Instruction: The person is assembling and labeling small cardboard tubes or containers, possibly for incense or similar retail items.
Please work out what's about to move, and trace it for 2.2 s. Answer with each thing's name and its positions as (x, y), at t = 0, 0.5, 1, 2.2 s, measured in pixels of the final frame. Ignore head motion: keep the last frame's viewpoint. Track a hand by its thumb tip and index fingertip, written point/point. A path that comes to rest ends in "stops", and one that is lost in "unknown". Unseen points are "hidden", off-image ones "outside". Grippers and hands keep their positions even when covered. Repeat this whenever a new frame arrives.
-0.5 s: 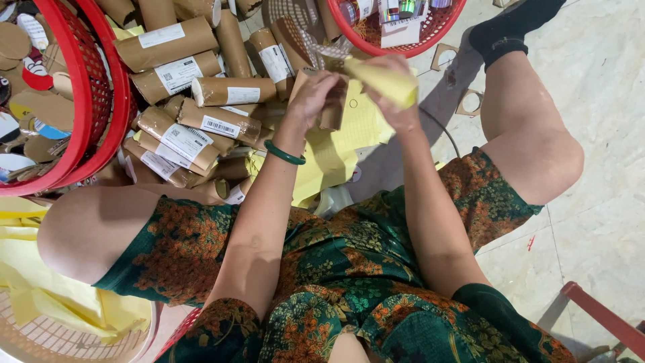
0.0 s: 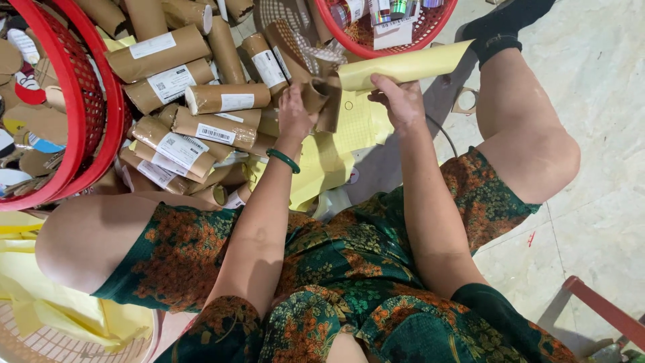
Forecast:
rolled yellow paper: (405, 67) (392, 69) (357, 86) (335, 106)
open brown cardboard tube: (313, 97) (331, 97) (334, 111) (335, 112)
left hand: (317, 113)/(300, 76) (332, 116)/(328, 80) (346, 121)/(333, 85) (327, 114)/(328, 88)
right hand: (376, 77)/(388, 64) (368, 86)/(374, 75) (343, 104)/(349, 91) (342, 104)/(347, 91)

